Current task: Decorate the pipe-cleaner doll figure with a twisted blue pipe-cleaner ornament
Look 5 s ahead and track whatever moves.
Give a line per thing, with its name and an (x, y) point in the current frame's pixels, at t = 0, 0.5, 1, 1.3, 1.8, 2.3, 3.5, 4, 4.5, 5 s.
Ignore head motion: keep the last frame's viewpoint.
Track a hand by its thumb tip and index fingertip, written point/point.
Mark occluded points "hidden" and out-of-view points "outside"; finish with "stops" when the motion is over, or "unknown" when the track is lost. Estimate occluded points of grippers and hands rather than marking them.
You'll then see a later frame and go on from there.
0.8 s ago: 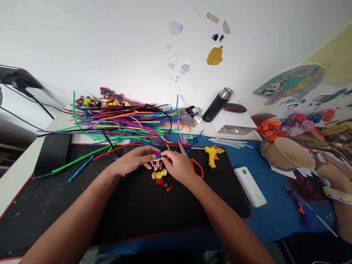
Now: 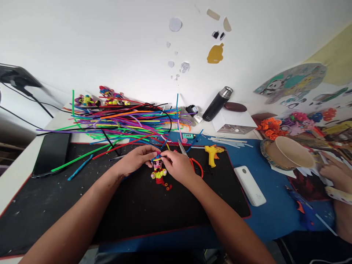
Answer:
right hand: (163, 158)/(159, 156) (164, 159)/(159, 157) (164, 159)/(159, 158) (165, 158)/(161, 157) (166, 156)/(162, 157) (162, 159)/(162, 154) (164, 159)/(161, 155) (170, 155)/(166, 156) (169, 154)/(165, 156) (167, 157)/(160, 156)

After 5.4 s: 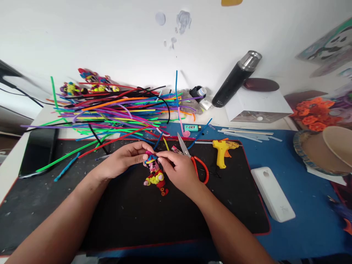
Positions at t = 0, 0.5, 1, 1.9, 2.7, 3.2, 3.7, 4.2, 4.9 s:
left hand: (150, 156)/(153, 154) (150, 157)/(155, 155) (151, 157)/(155, 155) (151, 158)/(156, 155) (151, 158)/(157, 152) (149, 164)/(156, 152) (150, 162)/(157, 152) (149, 157)/(158, 151) (151, 157)/(158, 151)

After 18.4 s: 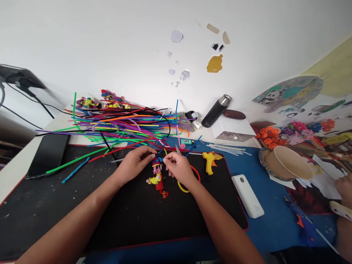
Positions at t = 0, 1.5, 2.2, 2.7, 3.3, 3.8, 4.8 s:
twisted blue pipe-cleaner ornament: (157, 157) (148, 148) (145, 144) (144, 144) (144, 144) (145, 146) (147, 148)
yellow hot glue gun: (210, 158) (209, 160) (210, 159) (222, 160) (197, 163) (180, 163) (174, 159)
left hand: (157, 155)/(157, 155) (148, 150)/(147, 145) (144, 147)/(144, 139) (145, 147)/(143, 141) (147, 148)/(143, 144) (149, 149)/(145, 145) (151, 153)/(147, 148)
right hand: (165, 160)/(165, 162) (210, 158)/(212, 158) (210, 166)/(214, 157) (221, 164)/(226, 158) (203, 164)/(199, 176) (186, 164)/(177, 173) (166, 161)/(168, 181)

